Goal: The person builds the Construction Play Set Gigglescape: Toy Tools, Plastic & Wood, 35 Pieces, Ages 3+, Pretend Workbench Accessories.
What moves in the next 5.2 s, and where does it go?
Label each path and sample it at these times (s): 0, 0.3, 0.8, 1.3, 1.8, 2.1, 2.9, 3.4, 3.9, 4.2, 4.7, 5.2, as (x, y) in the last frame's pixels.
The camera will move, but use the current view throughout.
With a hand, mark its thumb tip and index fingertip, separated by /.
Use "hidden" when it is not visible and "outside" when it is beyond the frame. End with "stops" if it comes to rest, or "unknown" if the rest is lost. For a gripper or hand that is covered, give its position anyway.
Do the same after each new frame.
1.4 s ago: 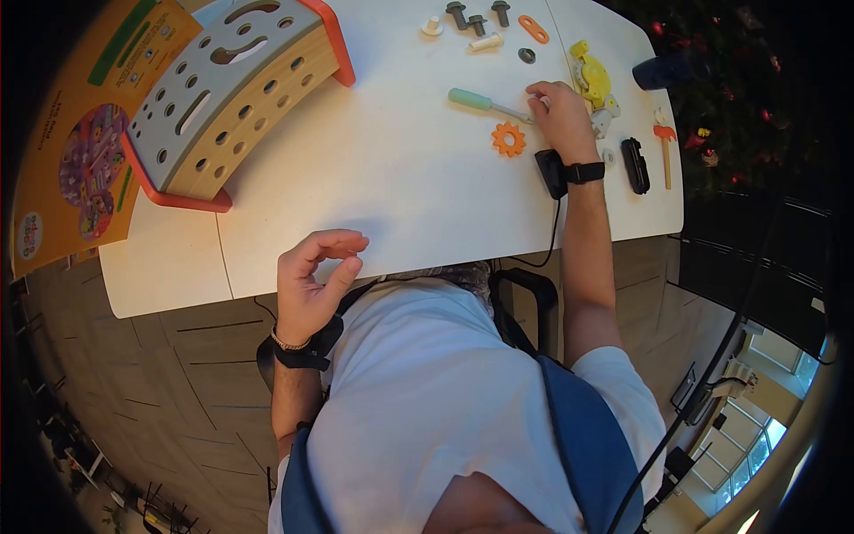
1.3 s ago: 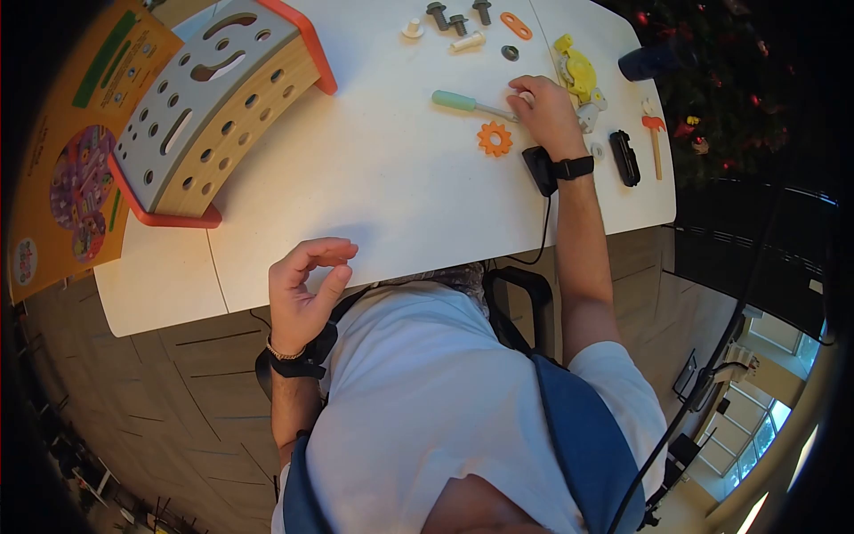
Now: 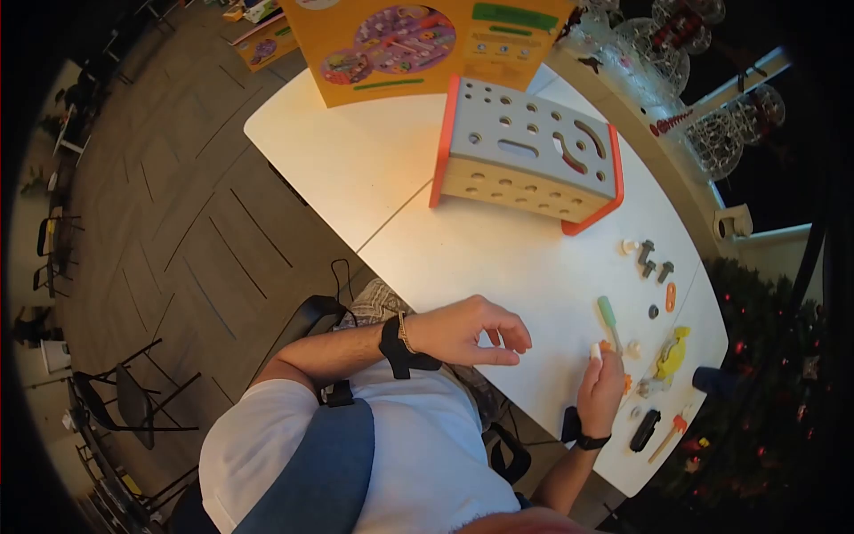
long white toy bolt: (595, 352) (589, 364) (574, 363) (524, 306) (526, 296) (535, 297) (512, 242) (509, 197) (504, 194) stops
orange toy gear: (606, 348) (606, 348) (575, 348) (514, 280) (520, 282) (526, 284) (512, 245) (510, 204) (507, 186) (504, 184) stops
left hand: (512, 361)/(523, 346) (515, 355)/(525, 343) (520, 354)/(523, 341) (502, 288)/(506, 278) (507, 291)/(514, 275) (516, 296)/(529, 269) (493, 252)/(504, 225) (504, 224)/(509, 142) (498, 208)/(504, 144) (500, 204)/(504, 147) (500, 202)/(506, 148) (503, 196)/(514, 146)
right hand: (595, 358)/(598, 355) (576, 365)/(594, 357) (572, 359)/(578, 359) (498, 310)/(517, 295) (526, 295)/(529, 307) (527, 294)/(541, 294) (507, 265)/(526, 238) (507, 216)/(523, 197) (505, 199)/(528, 185) (526, 174)/(558, 156) (522, 183)/(545, 151) (554, 206)/(577, 171)

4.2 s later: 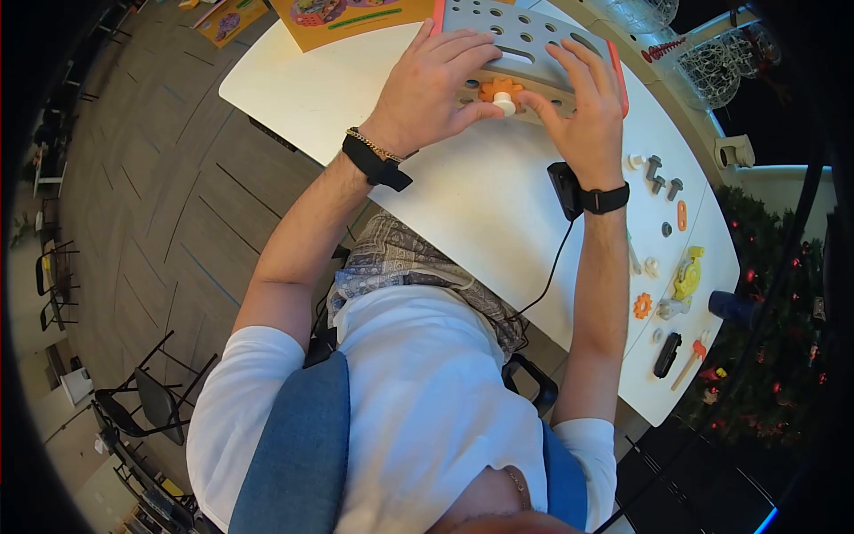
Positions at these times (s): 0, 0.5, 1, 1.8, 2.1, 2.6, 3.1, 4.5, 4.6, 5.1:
wooden toy workbench with red ends: (527, 60) (521, 65) (523, 71) (527, 78) (527, 78) (527, 78) (527, 78) (531, 76) (533, 73) (530, 69)
gray toy bolt: (658, 184) (658, 184) (658, 184) (652, 200) (650, 204) (644, 212) (636, 223) (588, 200) (586, 175) (559, 116)
gray toy nut: (666, 228) (666, 228) (666, 228) (666, 228) (666, 228) (667, 231) (622, 211) (599, 279) hidden hidden
left hand: (501, 110)/(497, 51) (501, 107)/(500, 51) (502, 103)/(508, 50) (521, 224)/(519, 219) (527, 232)/(524, 223) (519, 229)/(514, 218) (548, 226)/(551, 213) (531, 115)/(562, 62) (532, 103)/(563, 60) (536, 93)/(560, 60)
right hand: (525, 78)/(557, 57) (521, 88)/(542, 54) (559, 107)/(579, 70) (655, 187)/(660, 190) (688, 201)/(685, 208) (660, 224)/(667, 224) (614, 217)/(633, 188) (586, 206)/(589, 183) (582, 182)/(589, 158) (555, 121)/(563, 103)

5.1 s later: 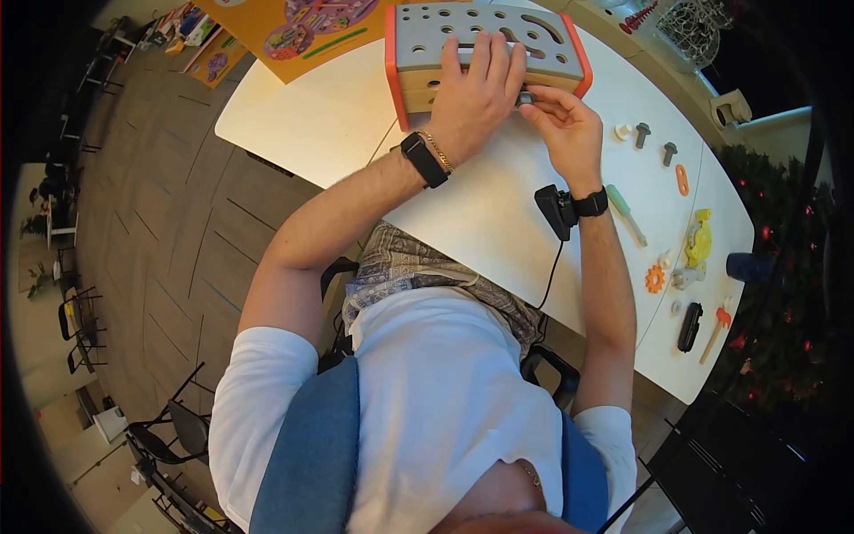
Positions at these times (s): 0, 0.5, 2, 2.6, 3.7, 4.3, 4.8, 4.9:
wooden toy workbench with red ends: (487, 60) (487, 63) (556, 153) (565, 177) (575, 174) (515, 97) stops
gray toy bolt: (524, 99) hidden (495, 86) (502, 116) (510, 124) (532, 122) stops
gray toy nut: hidden hidden (563, 120) (536, 122) hidden hidden hidden hidden
left hand: (499, 81)/(512, 45) (516, 81)/(530, 43) (530, 124)/(489, 47) (527, 163)/(494, 84) (532, 185)/(489, 78) (483, 126)/(522, 38) (506, 114)/(575, 124) (508, 111)/(575, 126)
right hand: (523, 105)/(528, 86) (531, 105)/(553, 111) (562, 121)/(553, 107) (538, 104)/(527, 126) (531, 123)/(509, 133) (645, 176)/(632, 159) (668, 204)/(657, 189) (686, 214)/(674, 204)

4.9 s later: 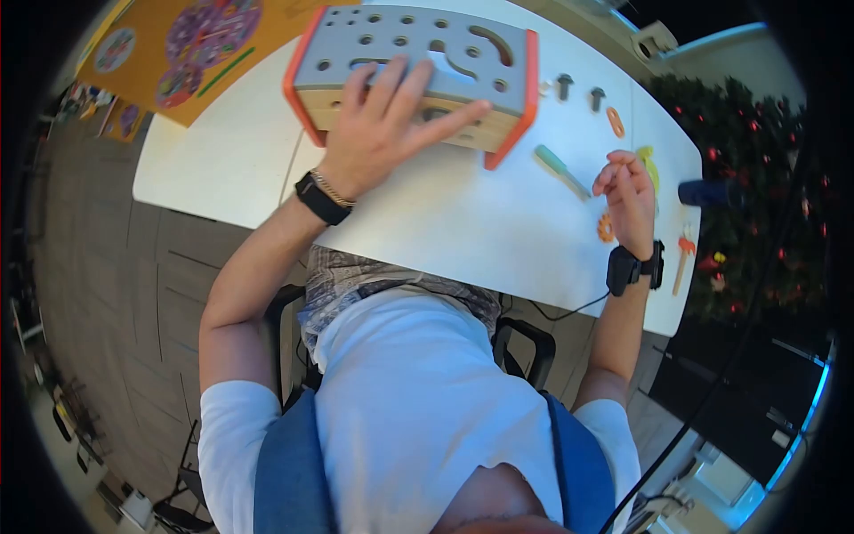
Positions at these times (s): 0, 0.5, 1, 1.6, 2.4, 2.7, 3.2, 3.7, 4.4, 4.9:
short white toy bolt: (544, 88) (544, 88) (545, 80) (529, 66) (515, 76) (512, 80) (510, 78) hidden hidden hidden
green-handled toy screwdriver: (560, 170) (560, 170) (560, 170) (560, 170) (557, 164) (573, 125) (563, 34) (569, 30) (525, 15) (557, 33)
left hand: (408, 100)/(485, 99) (421, 109)/(490, 98) (443, 140)/(493, 98) (485, 110)/(491, 80) (508, 82)/(510, 58) (508, 84)/(508, 61) (517, 86)/(502, 54) (544, 77)/(526, 59) (531, 68)/(524, 63) (527, 77)/(523, 68)
right hand: (628, 162)/(613, 153) (595, 122)/(600, 116) (532, 83)/(544, 79) (529, 67)/(518, 46) (555, 161)/(561, 146) (563, 131)/(572, 119) (590, 28)/outside (569, 17)/outside outside (569, 12)/outside

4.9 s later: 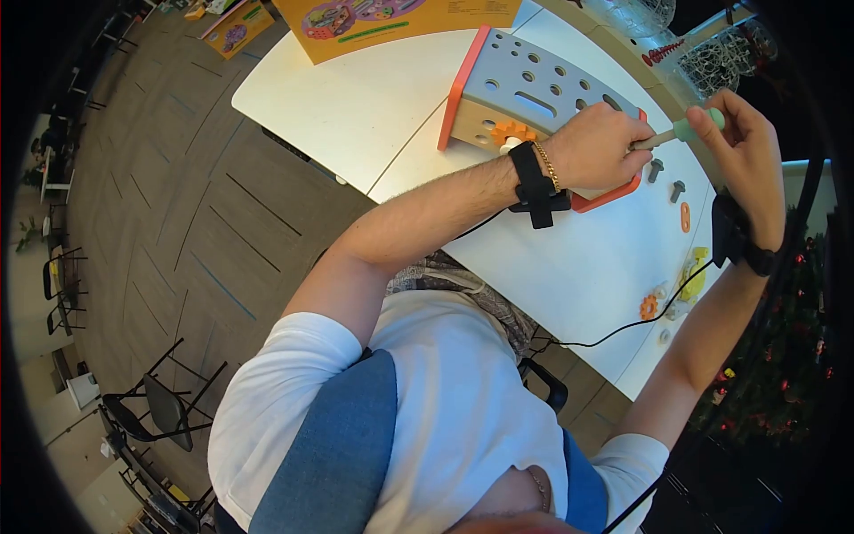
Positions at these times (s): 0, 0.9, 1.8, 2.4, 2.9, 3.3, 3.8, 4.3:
wooden toy workbench with red ends: (540, 109) (540, 109) (540, 109) (540, 109) (540, 109) (540, 109) (550, 115) (557, 118)
green-handled toy screwdriver: (678, 131) (674, 134) (674, 135) (670, 141) (672, 135) (673, 145) (688, 215) (623, 241)
left hand: (646, 156)/(643, 147) (650, 156)/(648, 143) (643, 159)/(641, 147) (637, 155)/(636, 152) (635, 153)/(634, 146) (613, 118)/(606, 32) (515, 107)/(513, 54) (522, 129)/(524, 60)
right hand: (692, 117)/(695, 105) (680, 147)/(691, 118) (681, 132)/(697, 132) (684, 137)/(684, 116) (680, 121)/(683, 111) (686, 132)/(691, 118) (719, 208)/(720, 193) (652, 215)/(658, 221)

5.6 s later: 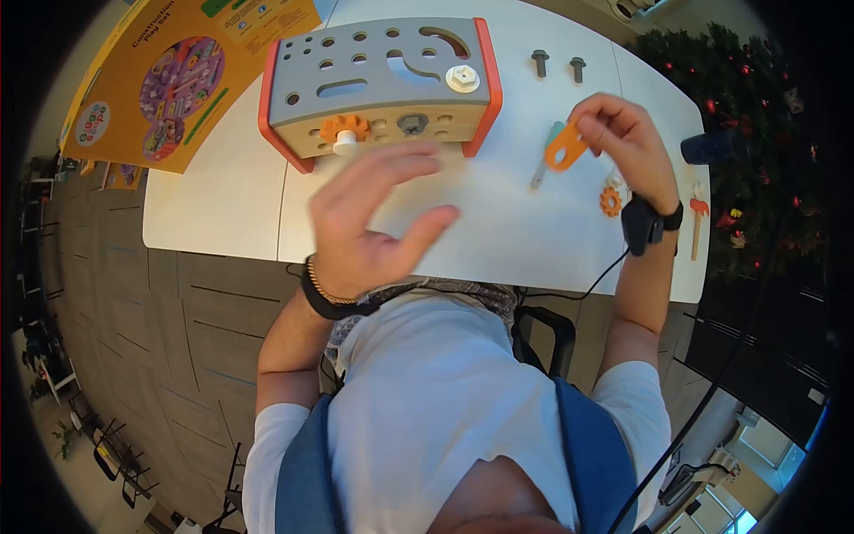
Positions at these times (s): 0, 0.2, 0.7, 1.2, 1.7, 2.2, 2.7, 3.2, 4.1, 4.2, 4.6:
orange two-hole plate: (567, 146) (498, 194) (466, 215) (460, 305) (456, 240) (454, 206) (468, 202) (459, 219) (474, 197) (470, 193) (470, 201)
gray toy bolt: (578, 69) (578, 69) (574, 59) (570, 94) (557, 74) (542, 85) (508, 209) (487, 213) (473, 212) (472, 212) (470, 221)
gray toy bolt: (540, 63) (540, 63) (540, 63) (540, 63) (540, 63) (518, 68) (475, 203) (461, 191) (479, 195) (474, 179) (481, 193)
left hand: (453, 210)/(431, 157) (507, 220)/(511, 197) (474, 214)/(484, 195) (479, 323)/(493, 311) (517, 461)/(550, 463) (472, 204)/(473, 169) (485, 222)/(486, 180) (471, 204)/(493, 192) (482, 207)/(489, 159) (478, 194)/(479, 151) (482, 200)/(483, 175)
right hand: (581, 119)/(573, 121) (507, 189)/(507, 184) (567, 52)/(576, 43) (560, 83)/(574, 82) (554, 56)/(559, 56) (520, 64)/(527, 64) (478, 222)/(491, 192) (482, 219)/(461, 185) (478, 220)/(493, 200) (480, 214)/(482, 203) (481, 209)/(484, 191)

